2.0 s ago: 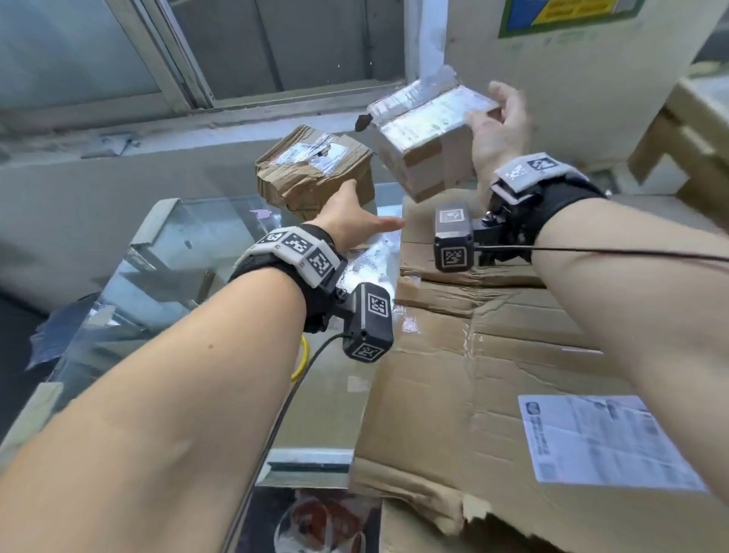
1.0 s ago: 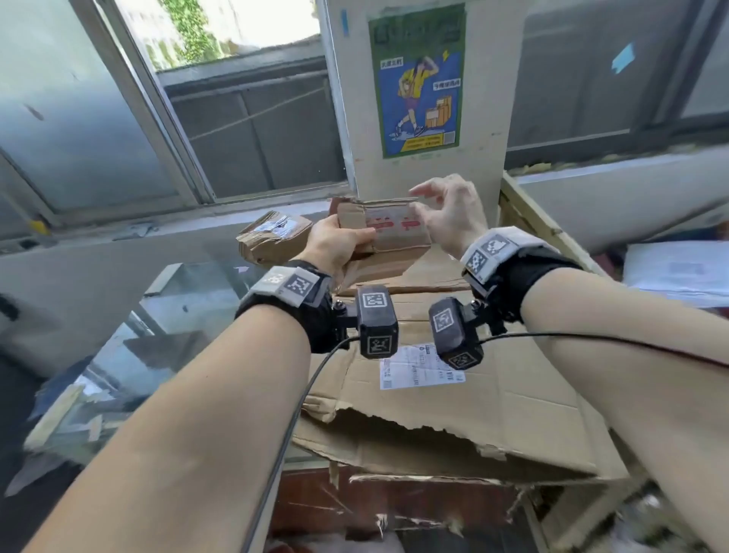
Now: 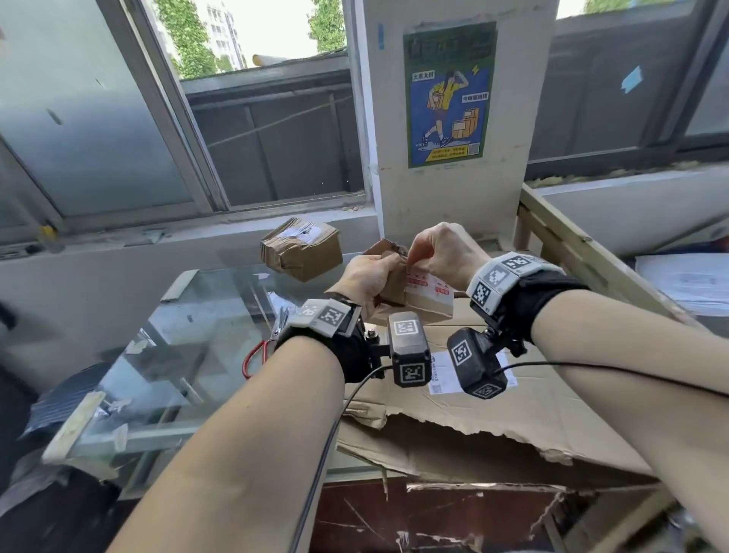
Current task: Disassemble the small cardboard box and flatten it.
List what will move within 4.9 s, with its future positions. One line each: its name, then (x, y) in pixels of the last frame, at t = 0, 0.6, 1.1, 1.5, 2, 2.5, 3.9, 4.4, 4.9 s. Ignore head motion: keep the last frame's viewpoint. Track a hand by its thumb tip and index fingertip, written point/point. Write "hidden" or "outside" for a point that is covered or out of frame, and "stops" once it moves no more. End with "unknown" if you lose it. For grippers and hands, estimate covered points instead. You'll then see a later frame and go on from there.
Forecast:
small cardboard box with red-printed tape: (410, 287) (408, 288) (408, 286) (413, 292) (414, 303) (407, 299) (400, 305) (401, 302) (398, 289)
left hand: (402, 258)/(406, 268) (399, 254)/(400, 265) (394, 251)/(394, 264) (406, 259)/(399, 269) (392, 260)/(391, 272) (385, 253)/(393, 259) (368, 245)/(369, 263) (390, 245)/(368, 251) (384, 240)/(357, 244)
right hand: (415, 264)/(407, 266) (412, 265)/(405, 268) (405, 263)/(399, 260) (411, 268)/(405, 271) (405, 270)/(400, 267) (403, 261)/(404, 268) (393, 232)/(389, 235) (404, 226)/(404, 229) (414, 204)/(417, 203)

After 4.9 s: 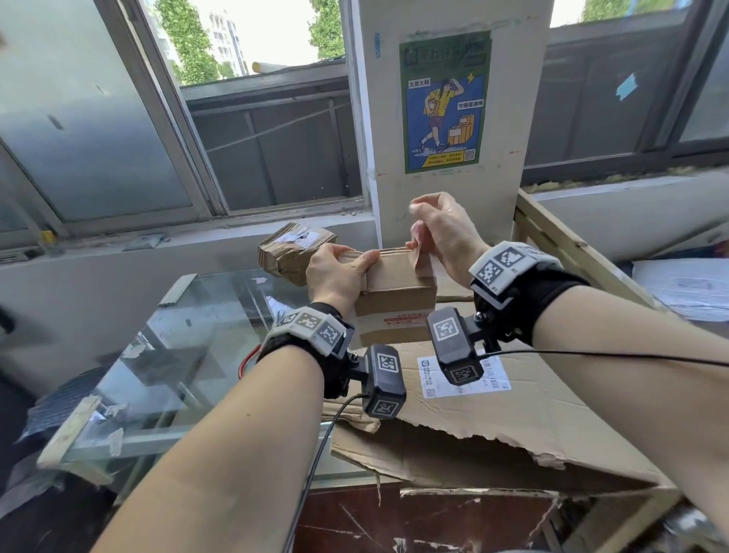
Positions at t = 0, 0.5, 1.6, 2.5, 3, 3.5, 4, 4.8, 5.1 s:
small cardboard box with red-printed tape: (392, 294) (392, 273) (403, 274) (389, 275) (386, 273) (387, 270) (388, 267) (384, 262) (385, 262)
left hand: (378, 246)/(352, 249) (376, 226)/(344, 226) (437, 288)/(400, 226) (410, 288)/(375, 236) (402, 289)/(370, 235) (402, 283)/(368, 232) (399, 283)/(374, 224) (389, 285)/(366, 226) (383, 278)/(369, 221)
right hand: (407, 210)/(410, 209) (423, 228)/(415, 209) (415, 246)/(426, 246) (409, 243)/(418, 244) (417, 236)/(422, 236) (390, 239)/(413, 226) (400, 243)/(421, 238) (408, 237)/(428, 231) (402, 240)/(424, 234)

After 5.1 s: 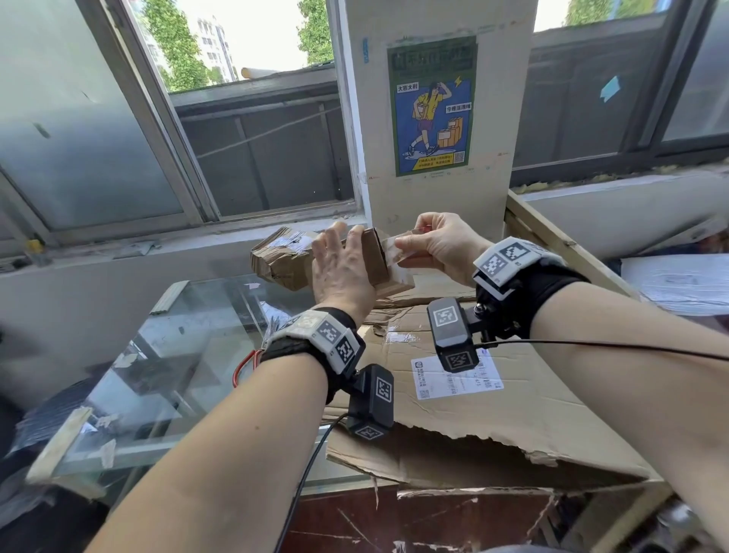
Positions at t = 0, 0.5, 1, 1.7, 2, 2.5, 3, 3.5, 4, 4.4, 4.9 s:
small cardboard box with red-printed tape: (377, 265) (389, 269) (386, 266) (397, 261) (399, 261) (393, 258) (393, 255) (392, 253) (394, 252) (396, 254) (398, 260)
left hand: (375, 281)/(360, 225) (410, 278)/(366, 227) (405, 272)/(367, 226) (420, 274)/(384, 227) (426, 275)/(390, 225) (413, 274)/(380, 224) (408, 273)/(374, 223) (411, 272)/(376, 222) (415, 274)/(381, 222) (422, 277)/(384, 226) (432, 283)/(380, 240)
right hand: (394, 243)/(414, 236) (391, 246)/(412, 239) (397, 242)/(419, 234) (377, 219)/(387, 251) (387, 237)/(396, 253) (398, 233)/(393, 244) (409, 226)/(411, 234) (416, 225)/(411, 230) (400, 240)/(423, 234) (409, 236)/(431, 228) (415, 243)/(442, 236)

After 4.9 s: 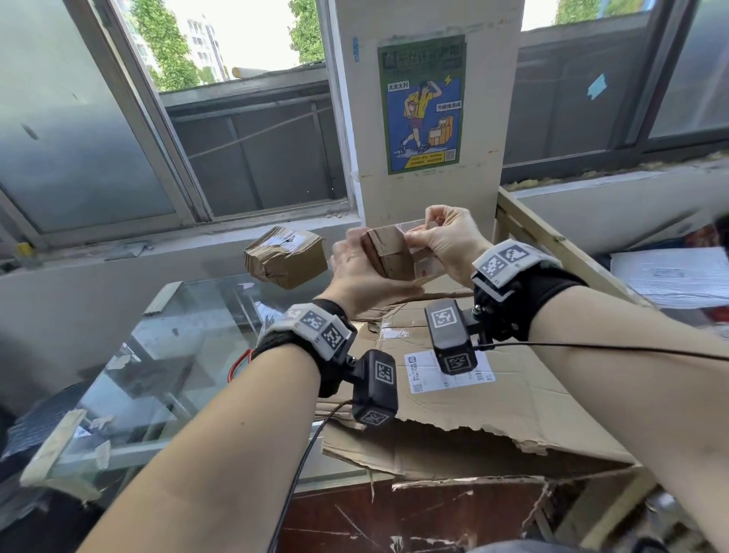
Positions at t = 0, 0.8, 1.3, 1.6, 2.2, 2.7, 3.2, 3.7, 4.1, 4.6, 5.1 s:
small cardboard box with red-printed tape: (390, 255) (373, 226) (375, 234) (378, 235) (373, 224) (372, 221) (387, 223) (387, 233) (379, 236) (385, 241) (391, 286)
left hand: (423, 278)/(372, 236) (401, 226)/(340, 222) (399, 227)/(343, 241) (412, 226)/(353, 237) (407, 241)/(341, 231) (405, 250)/(336, 230) (416, 252)/(349, 233) (422, 246)/(356, 237) (410, 242)/(355, 245) (398, 237)/(370, 263) (403, 256)/(382, 245)
right hand: (406, 239)/(432, 231) (390, 245)/(407, 231) (406, 237)/(410, 238) (414, 233)/(422, 237) (409, 251)/(416, 247) (402, 271)/(428, 210) (381, 290)/(392, 265) (421, 264)/(420, 261) (424, 245)/(414, 234) (415, 271)/(408, 253) (404, 256)/(402, 262)

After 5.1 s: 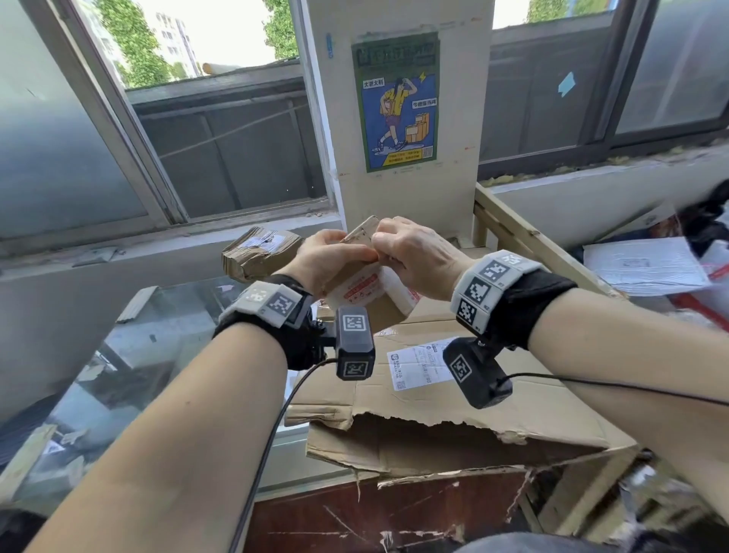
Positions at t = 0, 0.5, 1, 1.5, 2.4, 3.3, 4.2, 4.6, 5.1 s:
small cardboard box with red-printed tape: (370, 285) (368, 291) (370, 291) (372, 323) (368, 331) (384, 348) (383, 338) (388, 332) (390, 329)
left hand: (381, 255)/(360, 244) (384, 265)/(356, 236) (382, 263)/(348, 232) (396, 287)/(370, 291) (381, 283)/(366, 295) (355, 315)/(352, 308) (361, 328)/(373, 291) (365, 316)/(378, 284) (370, 315)/(380, 278)
right hand: (382, 255)/(380, 261) (385, 263)/(381, 270) (373, 289)/(374, 276) (384, 305)/(390, 297) (389, 318)/(391, 299) (404, 323)/(407, 318) (363, 288)/(358, 288) (368, 281)/(367, 278) (371, 278)/(373, 276)

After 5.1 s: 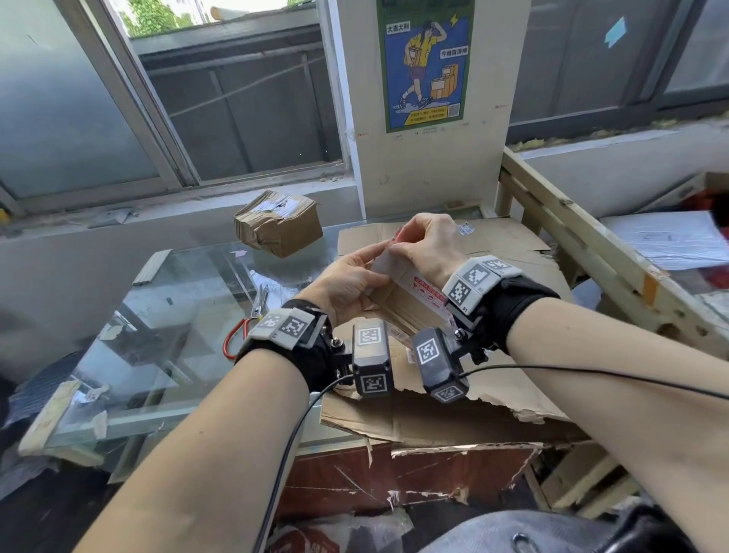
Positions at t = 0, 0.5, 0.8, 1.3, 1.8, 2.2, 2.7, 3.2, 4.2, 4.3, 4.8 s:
small cardboard box with red-printed tape: (410, 300) (412, 304) (412, 310) (413, 308) (412, 313) (411, 311) (409, 309) (401, 298) (387, 269) (385, 269) (375, 265)
left hand: (389, 284)/(401, 246) (392, 288)/(406, 250) (393, 283)/(402, 252) (394, 278)/(406, 249) (385, 280)/(393, 260) (379, 279)/(387, 255) (386, 269)/(394, 270) (364, 267)/(372, 265) (372, 264)/(361, 258) (370, 263)/(359, 257) (357, 259)/(347, 257)
right hand: (391, 245)/(394, 244) (398, 240)/(397, 243) (399, 250)/(401, 251) (400, 242)/(399, 247) (398, 253)/(396, 257) (390, 262)/(394, 249) (391, 262)/(398, 262) (396, 266)/(404, 262) (392, 255)/(399, 242) (396, 256)/(402, 243) (403, 253)/(405, 241)

